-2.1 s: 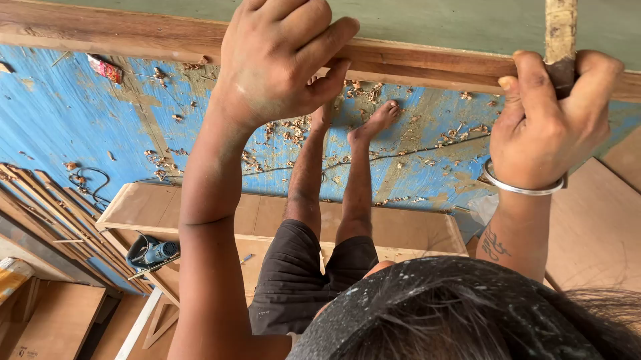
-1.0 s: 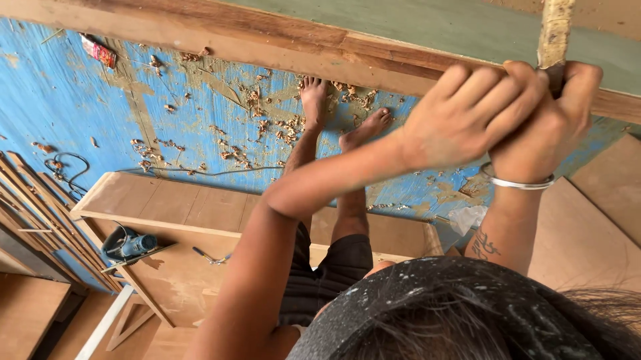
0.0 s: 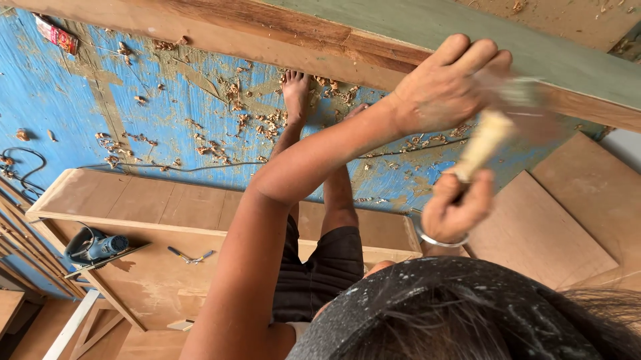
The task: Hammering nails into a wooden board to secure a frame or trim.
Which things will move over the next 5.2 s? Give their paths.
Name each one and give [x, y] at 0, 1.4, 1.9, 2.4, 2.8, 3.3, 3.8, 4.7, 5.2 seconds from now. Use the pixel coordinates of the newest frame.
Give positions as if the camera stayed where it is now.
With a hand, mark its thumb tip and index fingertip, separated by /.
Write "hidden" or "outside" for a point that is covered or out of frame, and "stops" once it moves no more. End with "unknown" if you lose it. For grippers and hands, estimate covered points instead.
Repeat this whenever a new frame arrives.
hammer with wooden handle: [487, 138] [435, 143] [430, 134] [449, 173] [450, 180] [429, 127] [451, 180] [438, 134] [465, 212]
left hand: [482, 100]/[492, 75] [488, 89]/[497, 78] [487, 97]/[497, 80] [490, 93]/[497, 78] [496, 94]/[501, 82] [494, 92]/[496, 83] [496, 92]/[504, 79] [492, 96]/[500, 79] [499, 106]/[499, 90]
right hand: [450, 179]/[485, 172] [424, 170]/[441, 163] [418, 165]/[434, 155] [427, 180]/[452, 180] [422, 170]/[439, 159] [418, 160]/[435, 152] [430, 187]/[437, 178] [419, 165]/[437, 154] [434, 200]/[428, 197]

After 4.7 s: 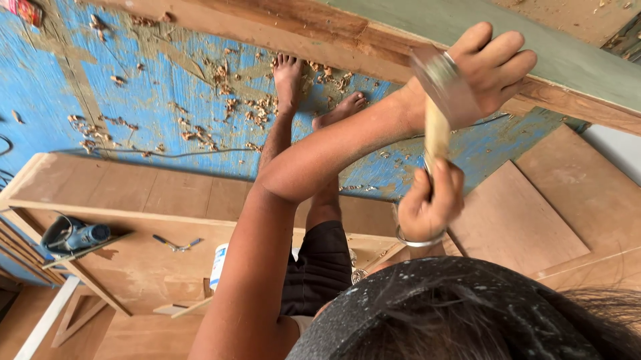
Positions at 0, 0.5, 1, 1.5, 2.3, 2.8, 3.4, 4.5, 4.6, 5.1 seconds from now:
hammer with wooden handle: [437, 128] [461, 206] [443, 130] [467, 206] [445, 119] [571, 198] [595, 46] [554, 59] [565, 61] [574, 143]
left hand: [491, 88]/[499, 71] [498, 99]/[499, 83] [490, 102]/[490, 88] [493, 101]/[497, 83] [496, 96]/[497, 84] [517, 90]/[516, 68] [513, 82]/[528, 59] [495, 95]/[520, 67] [502, 98]/[525, 74] [521, 80]/[513, 75]
right hand: [417, 160]/[435, 149] [429, 194]/[423, 191] [414, 163]/[433, 151] [415, 160]/[434, 149] [427, 166]/[446, 156] [529, 161]/[605, 177] [627, 67]/[623, 44] [580, 82]/[590, 57] [596, 80]/[604, 63] [594, 143]/[619, 138]

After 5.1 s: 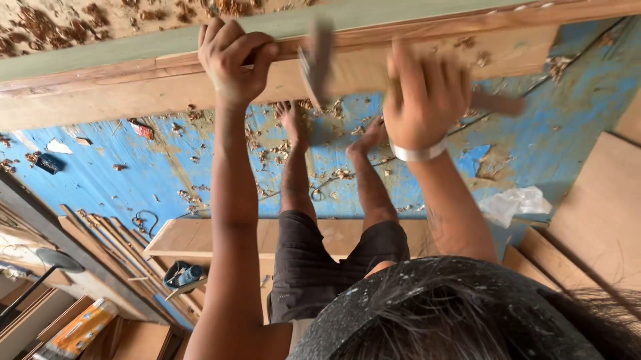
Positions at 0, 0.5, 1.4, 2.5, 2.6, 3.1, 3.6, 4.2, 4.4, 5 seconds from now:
hammer with wooden handle: [359, 70] [381, 164] [229, 136] [242, 119] [258, 127] [280, 139] [195, 129] [183, 142] [183, 134] [189, 137]
left hand: [280, 42]/[267, 43] [230, 48]/[231, 47] [207, 128]/[196, 108] [125, 115]/[111, 115] [128, 114]/[116, 112] [144, 110]/[136, 105] [152, 112]/[143, 105] stops
right hand: [396, 57]/[398, 38] [373, 171]/[382, 167] [217, 141]/[223, 133] [230, 135]/[233, 133] [248, 144]/[251, 141] [273, 154]/[277, 151] [206, 149]/[195, 131] [197, 154]/[170, 149] [200, 151]/[175, 143] [201, 155]/[185, 144]

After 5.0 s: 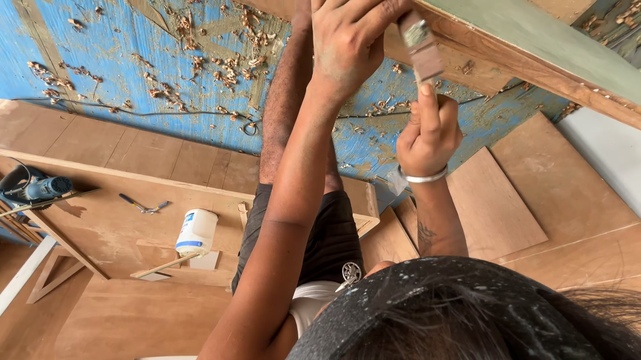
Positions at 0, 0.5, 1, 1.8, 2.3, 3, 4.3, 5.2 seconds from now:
hammer with wooden handle: [426, 78] [435, 85] [443, 136] [457, 94] [459, 98] [462, 90] [489, 80] [463, 122]
left hand: [387, 12]/outside [390, 18]/[402, 8] [390, 16]/[397, 13] [387, 33]/outside [410, 34]/outside [397, 60]/outside [383, 32]/[422, 13] [389, 30]/[422, 4]
right hand: [414, 105]/[425, 88] [421, 112]/[443, 98] [430, 123]/[436, 107] [440, 121]/[463, 106] [445, 122]/[471, 107] [445, 123]/[472, 106] [460, 117]/[500, 92] [448, 138]/[462, 124]

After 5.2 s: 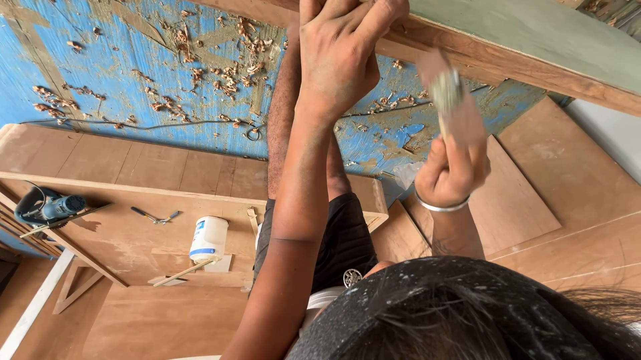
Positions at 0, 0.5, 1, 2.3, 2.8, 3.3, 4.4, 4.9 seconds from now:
hammer with wooden handle: [451, 120] [461, 140] [437, 90] [450, 145] [438, 88] [456, 137] [459, 142] [495, 140]
left hand: [369, 30]/[400, 3] [360, 30]/[401, 7] [367, 29]/[405, 2] [361, 28]/outside [370, 36]/[408, 3] [364, 31]/outside [370, 46]/[413, 8] [486, 79]/[503, 71]
right hand: [436, 137]/[449, 123] [440, 144]/[458, 138] [430, 127]/[442, 114] [437, 131]/[449, 115] [430, 120]/[442, 100] [436, 136]/[447, 128] [441, 132]/[459, 131] [459, 129]/[464, 123]

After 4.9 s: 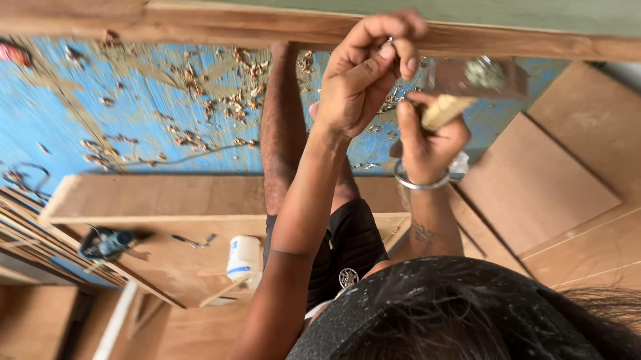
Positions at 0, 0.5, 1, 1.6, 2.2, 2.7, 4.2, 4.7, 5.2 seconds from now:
hammer with wooden handle: [449, 107] [509, 80] [588, 96] [512, 128] [552, 146] [543, 103] [535, 124] [549, 117] [560, 135]
left hand: [389, 49]/[399, 37] [486, 55]/[503, 37] [555, 92]/[562, 81] [565, 28]/[580, 26] [566, 24]/[604, 3] [557, 32]/[588, 21] [503, 38]/[562, 17] [519, 40]/[564, 26] [505, 52]/[557, 32]
right hand: [407, 103]/[412, 96] [471, 83]/[476, 79] [540, 91]/[534, 90] [488, 133]/[490, 132] [529, 153]/[567, 139] [530, 136]/[561, 123] [512, 153]/[542, 141] [524, 150]/[555, 136] [550, 153]/[584, 146]

